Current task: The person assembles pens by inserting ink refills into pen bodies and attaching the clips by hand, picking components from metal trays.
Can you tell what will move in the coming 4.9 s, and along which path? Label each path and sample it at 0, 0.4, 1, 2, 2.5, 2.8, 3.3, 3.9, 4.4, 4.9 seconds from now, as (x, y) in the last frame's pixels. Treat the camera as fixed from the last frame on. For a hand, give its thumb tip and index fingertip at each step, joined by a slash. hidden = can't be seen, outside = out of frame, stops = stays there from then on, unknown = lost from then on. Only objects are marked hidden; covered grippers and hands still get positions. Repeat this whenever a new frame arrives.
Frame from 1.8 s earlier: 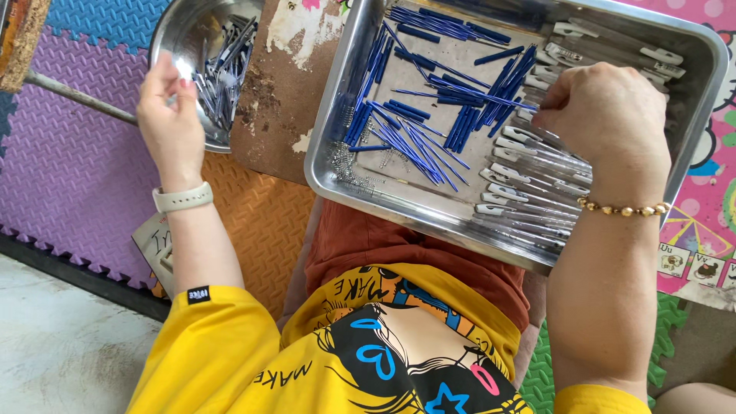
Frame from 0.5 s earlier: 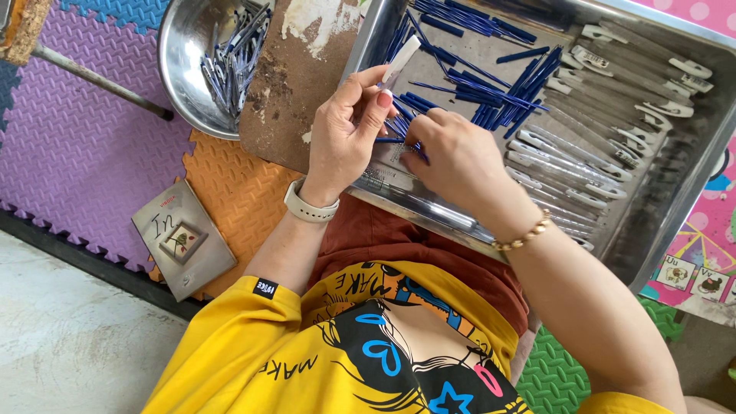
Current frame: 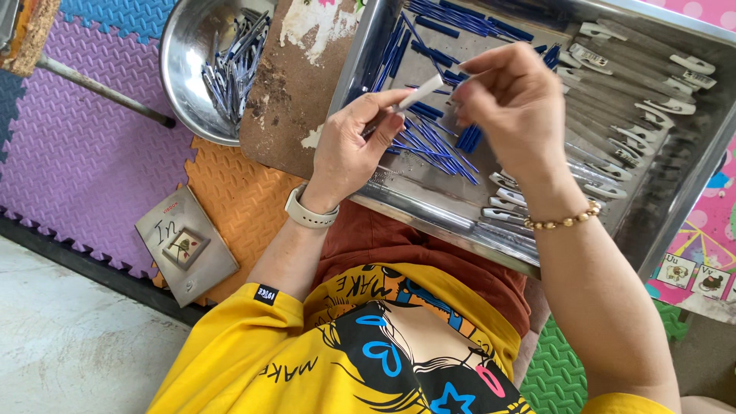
clear pen barrel with white clip: (400, 106) (410, 113) (411, 112) (400, 107) (403, 107) (406, 109) (418, 118) (409, 115) (405, 113) (413, 119)
thin blue ink refill: hidden hidden hidden hidden (503, 89) (493, 90) (416, 119) hidden hidden hidden
dark blue pen plunger: hidden hidden hidden hidden hidden hidden hidden (468, 127) (479, 92) (483, 100)
left hand: (401, 120)/(413, 94) (410, 126)/(421, 103) (409, 128)/(418, 102) (402, 119)/(411, 96) (404, 121)/(413, 97) (406, 123)/(417, 100) (418, 130)/(429, 107) (410, 126)/(423, 103) (407, 125)/(418, 103) (413, 130)/(425, 107)
right hand: (462, 85)/(466, 72) (463, 78)/(475, 74) (452, 85)/(466, 83) (484, 98)/(488, 100) (497, 85)/(478, 81) (490, 87)/(471, 87) (477, 104)/(439, 81) (470, 136)/(460, 120) (469, 102)/(468, 91) (479, 101)/(468, 95)

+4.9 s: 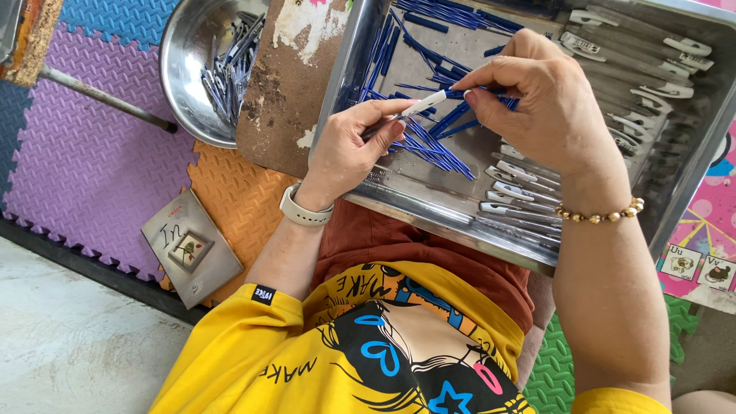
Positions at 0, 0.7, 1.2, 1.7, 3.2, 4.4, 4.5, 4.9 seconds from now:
clear pen barrel with white clip: (404, 115) (399, 113) (399, 114) (403, 114) (221, 57) hidden hidden hidden
clear pen barrel with white clip: hidden hidden hidden hidden hidden (382, 95) (385, 98) (371, 83)
dark blue pen plunger: (474, 93) (449, 77) (428, 86) (432, 85) (205, 1) hidden hidden hidden
left hand: (403, 127)/(415, 102) (401, 127)/(410, 104) (402, 125)/(410, 105) (402, 129)/(413, 103) (214, 68)/(231, 48) (392, 101)/(409, 76) (391, 100)/(412, 78) (376, 91)/(387, 62)
right hand: (470, 94)/(459, 89) (454, 67)/(463, 65) (433, 78)/(439, 82) (440, 77)/(444, 77) (553, 110)/(553, 99) (489, 78)/(486, 75) (482, 93)/(481, 88) (427, 133)/(433, 129)

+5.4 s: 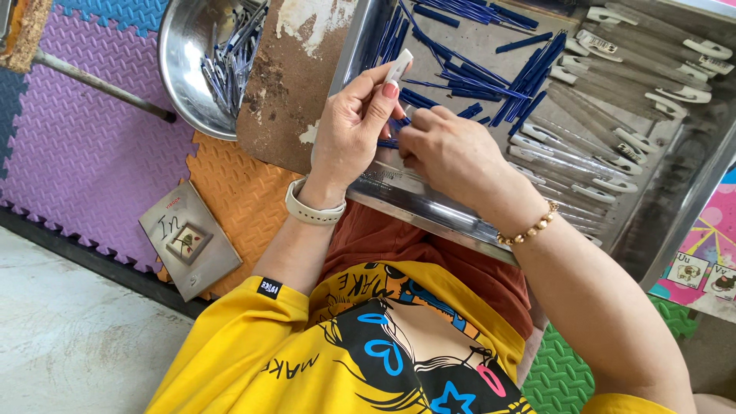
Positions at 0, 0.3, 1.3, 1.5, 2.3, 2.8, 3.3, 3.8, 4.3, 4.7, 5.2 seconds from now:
clear pen barrel with white clip: (389, 83) (394, 87) (412, 104) (414, 103) (416, 107) (418, 109) (416, 104) (421, 104) (431, 108) (415, 99) (417, 104)
thin blue ink refill: hidden hidden hidden hidden (528, 30) (513, 34) (477, 102) (472, 91) hidden hidden hidden
dark blue pen plunger: hidden hidden hidden hidden hidden hidden hidden hidden hidden (471, 115) (474, 94)
left hand: (392, 87)/(408, 65) (399, 91)/(414, 69) (417, 108)/(431, 87) (420, 109)/(432, 85) (423, 112)/(437, 92) (426, 114)/(440, 94) (422, 110)/(434, 89) (427, 114)/(440, 89) (434, 119)/(450, 97) (420, 100)/(434, 82) (422, 107)/(434, 88)
right hand: (404, 159)/(409, 151) (417, 139)/(422, 134) (446, 77)/(441, 80) (496, 51)/(490, 44) (519, 31)/outside (495, 46)/outside (493, 114)/(473, 97) (503, 99)/(478, 94) (492, 108)/(439, 36) (471, 128)/(475, 107) (474, 107)/(476, 92)

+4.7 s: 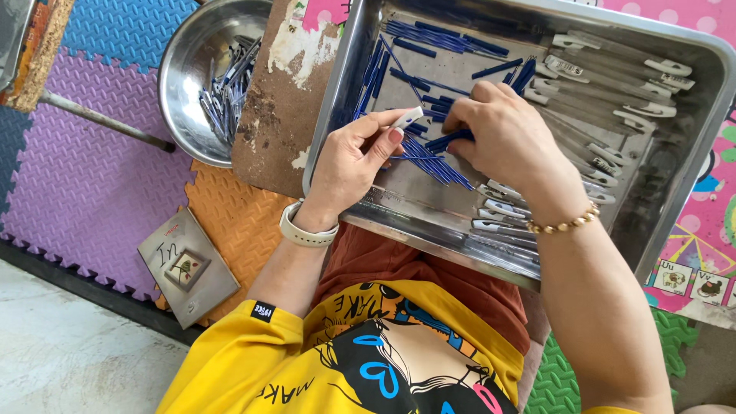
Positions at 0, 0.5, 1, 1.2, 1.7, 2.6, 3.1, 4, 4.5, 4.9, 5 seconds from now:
clear pen barrel with white clip: (394, 128) (397, 132) (399, 135) (401, 139) (394, 132) (398, 130) (397, 132) (416, 111) (419, 113) (418, 121) (417, 122)
dark blue pen plunger: (451, 138) (450, 120) (456, 94) (449, 99) (430, 110) (425, 113) (424, 113) hidden hidden hidden hidden
left hand: (399, 128)/(411, 112) (402, 134)/(412, 117) (406, 139)/(419, 120) (408, 143)/(421, 124) (402, 136)/(412, 117) (404, 133)/(418, 111) (402, 140)/(409, 119) (401, 138)/(413, 110) (404, 139)/(416, 110) (406, 144)/(416, 115) (404, 144)/(416, 116)
right hand: (452, 150)/(454, 131) (451, 132)/(452, 118) (445, 98)/(461, 70) (437, 103)/(454, 77) (438, 96)/(442, 96) (430, 100)/(433, 100) (428, 105)/(429, 96) (450, 84)/(455, 83) (458, 80)/(467, 76) (461, 83)/(460, 86) (460, 84)/(457, 83)

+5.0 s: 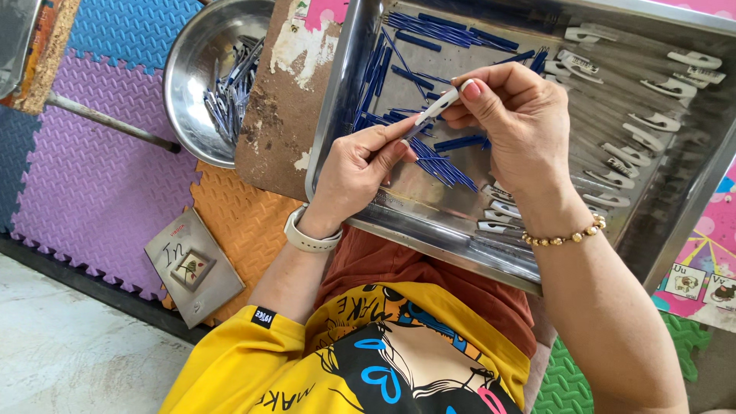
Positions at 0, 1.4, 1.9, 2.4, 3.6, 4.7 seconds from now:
clear pen barrel with white clip: (419, 124) (235, 84) hidden hidden hidden hidden
clear pen barrel with white clip: hidden hidden hidden hidden (428, 125) (379, 97)
thin blue ink refill: hidden hidden (455, 111) (544, 101) (537, 46) (435, 140)
left hand: (406, 146)/(418, 118) (246, 94)/(238, 73) (202, 67)/(194, 48) (452, 190)/(460, 166) (407, 157)/(424, 130) (368, 126)/(385, 116)
right hand: (463, 85)/(460, 84) (491, 131)/(494, 124) (486, 125)/(484, 128) (542, 138)/(545, 137) (510, 53)/(503, 44) (420, 160)/(422, 150)

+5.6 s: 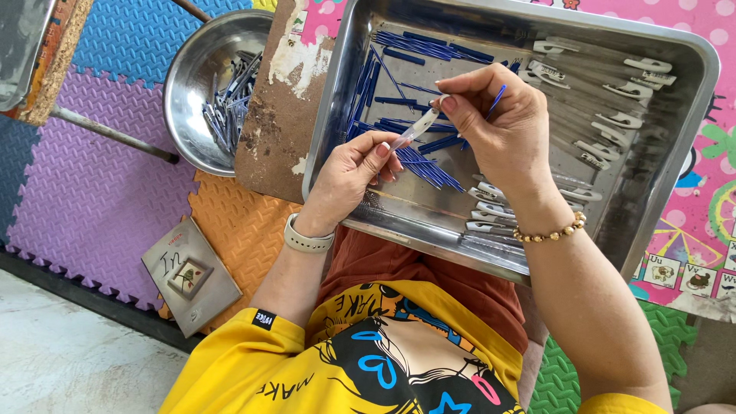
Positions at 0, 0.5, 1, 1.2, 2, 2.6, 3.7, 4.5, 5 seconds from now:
clear pen barrel with white clip: (404, 138) (402, 143) (410, 154) (409, 155) (365, 116) (389, 125) (403, 134) (406, 142) (411, 141)
thin blue ink refill: (495, 101) (474, 117) (515, 91) (515, 93) (365, 122) (387, 131) (400, 138) (403, 146) hidden
left hand: (388, 148)/(408, 143) (387, 149)/(411, 150) (400, 164)/(428, 161) (399, 164)/(427, 163) (360, 136)/(383, 119) (385, 142)/(407, 132) (394, 153)/(414, 138) (397, 159)/(417, 146) (400, 159)/(419, 144)
right hand: (440, 96)/(441, 92) (427, 106)/(421, 103) (565, 60)/(486, 65) (560, 63)/(484, 66) (419, 157)/(424, 151) (436, 144)/(436, 129) (455, 92)/(446, 90) (451, 94)/(457, 93) (445, 96)/(457, 103)

